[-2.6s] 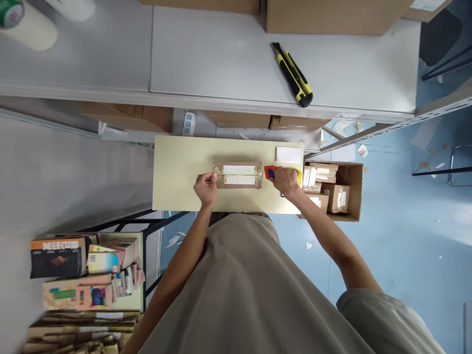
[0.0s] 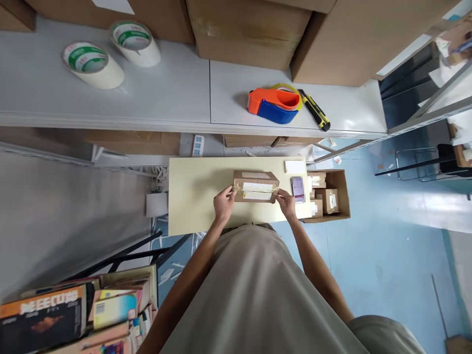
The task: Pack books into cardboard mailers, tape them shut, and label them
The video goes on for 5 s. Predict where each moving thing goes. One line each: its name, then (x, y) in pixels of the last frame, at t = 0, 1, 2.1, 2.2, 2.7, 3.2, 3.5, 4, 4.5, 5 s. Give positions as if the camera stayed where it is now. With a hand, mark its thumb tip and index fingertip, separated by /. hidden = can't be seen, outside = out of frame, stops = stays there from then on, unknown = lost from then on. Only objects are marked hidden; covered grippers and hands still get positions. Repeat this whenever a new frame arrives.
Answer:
white adhesive label: (295, 166) (295, 166) (293, 165) (293, 165) (296, 163) (298, 163) (293, 165) (294, 163) (291, 160) (279, 164)
left hand: (234, 191)/(236, 189) (240, 193)/(242, 187) (285, 173)/(284, 168) (285, 173)/(284, 168) (291, 165)/(289, 166) (292, 163)/(291, 163) (285, 169)/(283, 166) (287, 169)/(285, 165) (286, 152)/(283, 163) (272, 157)/(271, 160)

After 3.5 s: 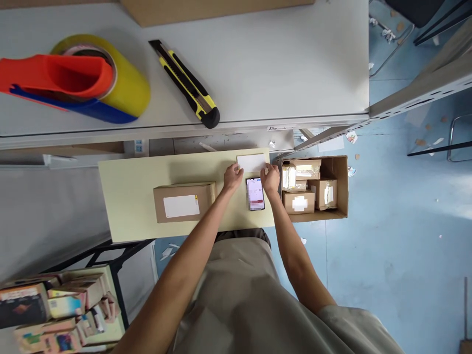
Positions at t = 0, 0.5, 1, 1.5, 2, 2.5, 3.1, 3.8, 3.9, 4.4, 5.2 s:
white adhesive label: (251, 163) (250, 163) (232, 164) (226, 166) (227, 165) (214, 169) (199, 206) (103, 250) (80, 257) (39, 271) (17, 290)
left hand: (242, 169)/(241, 165) (242, 169)/(241, 164) (225, 151)/(224, 166) (211, 158)/(214, 161) (212, 158)/(214, 162) (200, 167)/(204, 171) (171, 206)/(181, 207) (55, 284)/(78, 266) (32, 293)/(56, 278) outside/(6, 300) (32, 291)/(7, 266)
right hand: (264, 167)/(264, 165) (263, 164)/(261, 166) (234, 167)/(233, 169) (237, 153)/(239, 165) (237, 154)/(239, 165) (238, 155)/(239, 166) (217, 200)/(224, 196) (146, 242)/(154, 234) (119, 251)/(137, 238) (80, 259)/(104, 244) (30, 291)/(30, 294)

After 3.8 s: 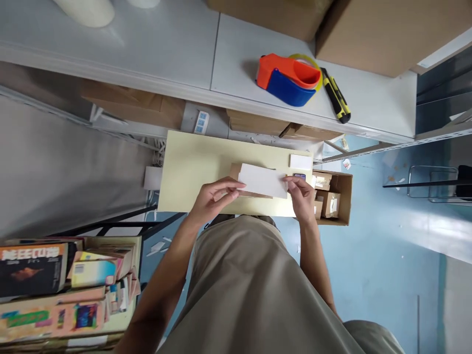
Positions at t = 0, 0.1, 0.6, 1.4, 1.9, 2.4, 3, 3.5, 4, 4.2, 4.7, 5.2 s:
white adhesive label: (263, 181) (252, 181) (222, 185) (194, 200) (223, 191) (226, 188) (253, 191) (258, 182) (259, 186) (256, 185) (252, 183) (250, 182)
left hand: (242, 193)/(245, 188) (231, 195)/(234, 192) (191, 202)/(200, 200) (188, 207)/(190, 178) unknown
right hand: (286, 182)/(282, 181) (273, 184)/(274, 180) (240, 186)/(245, 182) (197, 204)/(193, 207) (230, 193)/(233, 197) (234, 192)/(237, 196) (267, 182)/(267, 189) (279, 179)/(278, 180) (275, 195)/(274, 197) (272, 195)/(271, 199) (267, 183)/(266, 187) (266, 184)/(264, 186)

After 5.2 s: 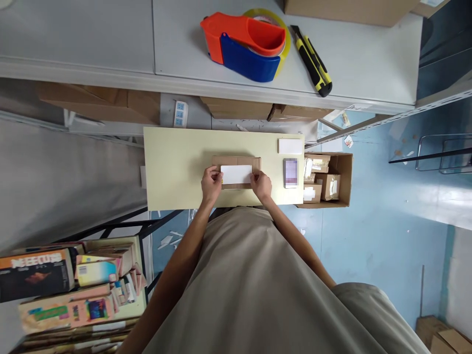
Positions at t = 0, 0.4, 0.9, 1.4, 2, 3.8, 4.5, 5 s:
small taped cardboard mailer: (237, 172) (237, 172) (237, 172) (237, 172) (237, 172) (242, 186) (306, 189) (357, 199)
white adhesive label: (236, 174) (236, 174) (236, 174) (230, 175) (230, 175) hidden (302, 176) (349, 189)
left hand: (221, 173)/(216, 167) (222, 172)/(217, 167) (222, 173)/(218, 168) (222, 174)/(219, 169) (221, 175)/(220, 169) (220, 189)/(220, 183) (285, 196)/(277, 191) (344, 208)/(339, 207)
right hand: (253, 175)/(252, 177) (253, 175)/(252, 176) (248, 168)/(249, 171) (235, 171)/(235, 172) (225, 171)/(232, 174) (263, 195)/(264, 187) (329, 193)/(322, 193) (373, 199)/(365, 201)

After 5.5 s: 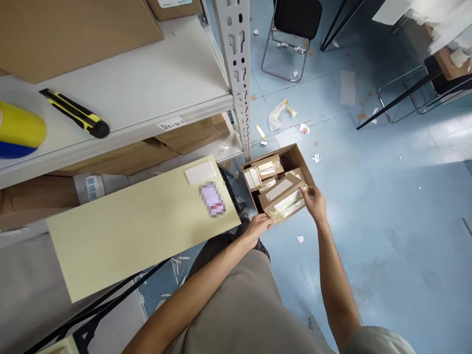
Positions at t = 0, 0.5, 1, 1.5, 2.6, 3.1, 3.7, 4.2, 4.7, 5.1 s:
small taped cardboard mailer: (285, 197) (273, 222) (283, 216) (309, 199) (293, 158) (291, 154) (283, 161) (283, 161) hidden hidden
white adhesive label: (279, 189) (263, 219) (276, 218) (305, 194) (286, 155) hidden hidden hidden hidden hidden
left hand: (277, 220)/(274, 219) (256, 240)/(255, 241) (272, 237)/(275, 237) (297, 209)/(300, 209) (285, 162)/(288, 160) unknown
right hand: (301, 187)/(305, 189) (282, 228)/(285, 217) (298, 234)/(294, 219) (328, 207)/(325, 194) (302, 169)/(298, 158) (303, 169)/(293, 160) (305, 186)/(298, 180) (294, 196)/(285, 189) (203, 309)/(193, 299) outside

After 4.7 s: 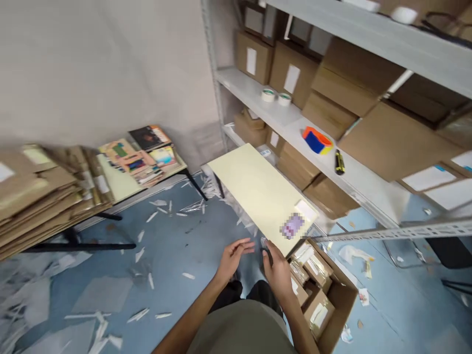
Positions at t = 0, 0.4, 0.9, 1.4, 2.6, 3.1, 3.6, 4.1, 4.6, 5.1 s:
pink book with dark cover picture: (137, 163) (137, 163) (137, 163) (137, 163) (129, 167) stops
tan book with green title panel: (118, 150) (118, 150) (118, 150) (118, 150) (118, 150) (118, 150) (114, 156) (113, 153) (124, 131) (177, 138)
left hand: (249, 242)/(251, 241) (188, 199)/(196, 199) (125, 158)/(133, 162) (94, 147)/(103, 148) (124, 170)/(123, 174) (124, 169)/(125, 172) (112, 163)/(112, 165) (112, 160)/(115, 162) (112, 121)/(110, 116) (170, 133)/(172, 141)
right hand: (265, 253)/(262, 241) (212, 207)/(212, 202) (172, 153)/(172, 154) (137, 142)/(142, 145) (144, 160)/(146, 164) (137, 161)/(140, 165) unknown

